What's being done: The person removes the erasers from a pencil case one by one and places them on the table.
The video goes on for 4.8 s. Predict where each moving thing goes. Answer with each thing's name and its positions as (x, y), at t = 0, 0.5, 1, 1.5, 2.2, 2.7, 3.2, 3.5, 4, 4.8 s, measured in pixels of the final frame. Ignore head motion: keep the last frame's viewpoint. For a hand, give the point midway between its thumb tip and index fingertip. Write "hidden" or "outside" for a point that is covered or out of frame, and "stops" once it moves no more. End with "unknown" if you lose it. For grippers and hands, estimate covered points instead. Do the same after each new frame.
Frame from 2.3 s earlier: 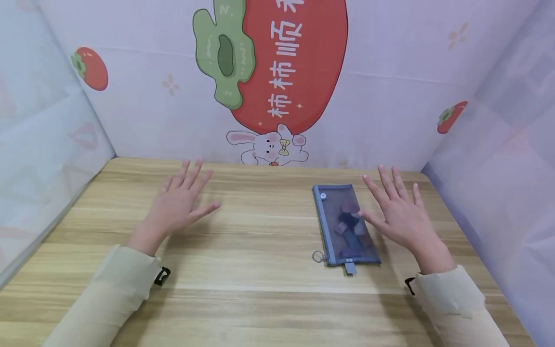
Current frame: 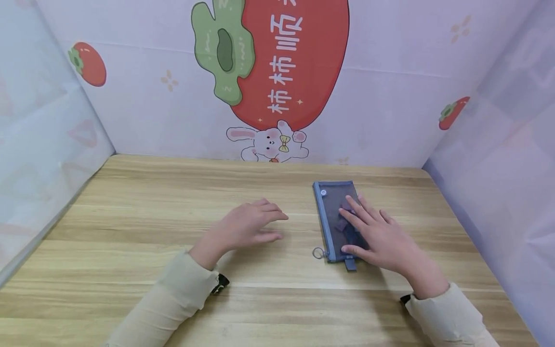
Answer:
left hand: (284, 230) (298, 239) (313, 248) (318, 250) (316, 253) (320, 254) (320, 250) (320, 249) (321, 246) (320, 238)

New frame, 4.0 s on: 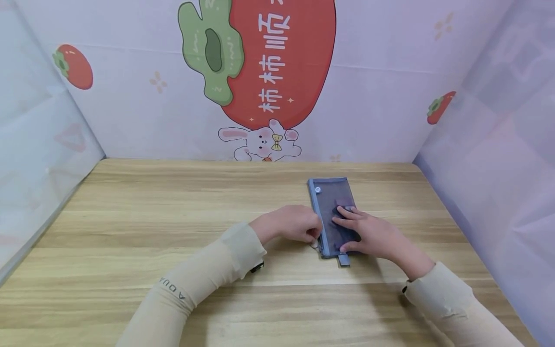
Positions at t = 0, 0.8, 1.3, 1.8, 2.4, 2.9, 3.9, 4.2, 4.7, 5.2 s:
left hand: (316, 243) (315, 234) (311, 225) (311, 222) (311, 218) (309, 213) (308, 206) (308, 205) (305, 200) (304, 197)

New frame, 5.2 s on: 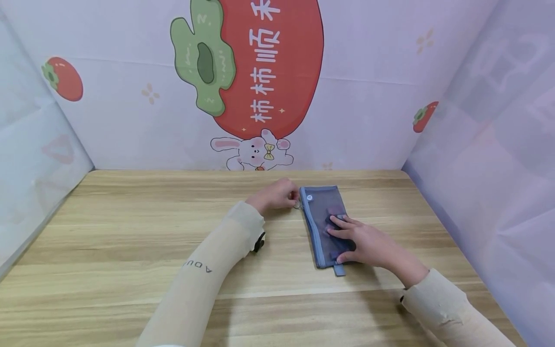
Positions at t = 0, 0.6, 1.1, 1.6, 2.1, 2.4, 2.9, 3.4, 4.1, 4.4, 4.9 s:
left hand: (297, 204) (295, 199) (291, 195) (290, 192) (292, 188) (290, 193) (295, 214) (303, 235) (308, 241) (310, 242) (314, 246)
right hand: (333, 247) (334, 247) (334, 248) (334, 249) (334, 248) (332, 247) (326, 246) (319, 258) (322, 257) (329, 253) (340, 247)

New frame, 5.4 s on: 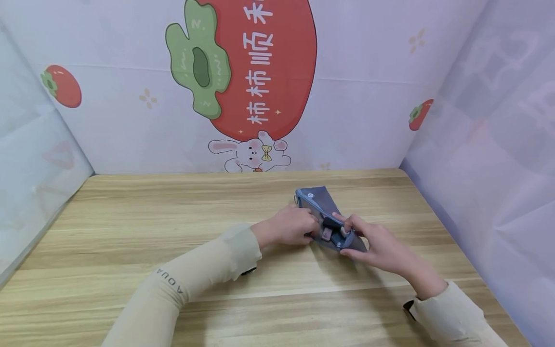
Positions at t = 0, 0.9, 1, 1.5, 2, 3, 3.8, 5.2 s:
left hand: (312, 241) (318, 231) (319, 231) (315, 233) (311, 240) (310, 242) (331, 235) (343, 240)
right hand: (346, 245) (346, 220) (345, 218) (335, 213) (336, 212) (338, 212) (337, 217) (338, 218)

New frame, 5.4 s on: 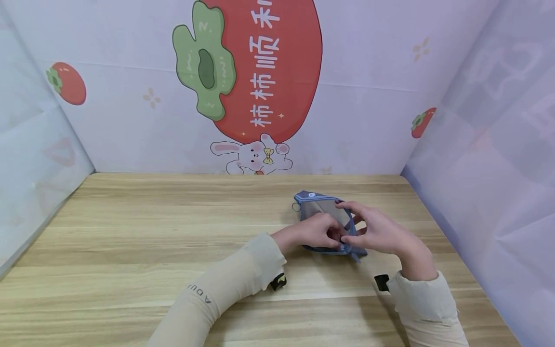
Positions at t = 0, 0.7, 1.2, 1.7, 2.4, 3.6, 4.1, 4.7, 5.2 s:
purple and green eraser: hidden hidden (331, 241) (330, 240) (322, 234) (295, 223) (273, 216) (258, 217) (243, 217)
left hand: (344, 244) (336, 244) (332, 244) (328, 241) (319, 235) (292, 223) (271, 217) (256, 218) (240, 218)

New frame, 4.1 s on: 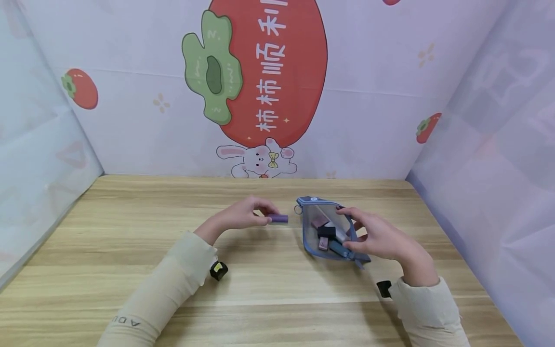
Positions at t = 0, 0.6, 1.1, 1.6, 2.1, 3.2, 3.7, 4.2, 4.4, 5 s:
purple and green eraser: (277, 219) (263, 220) (248, 220) (243, 220) (236, 222) stops
left hand: (276, 220) (261, 221) (245, 221) (240, 221) (233, 224) (232, 228) (233, 226) (233, 224) (233, 224) (236, 218)

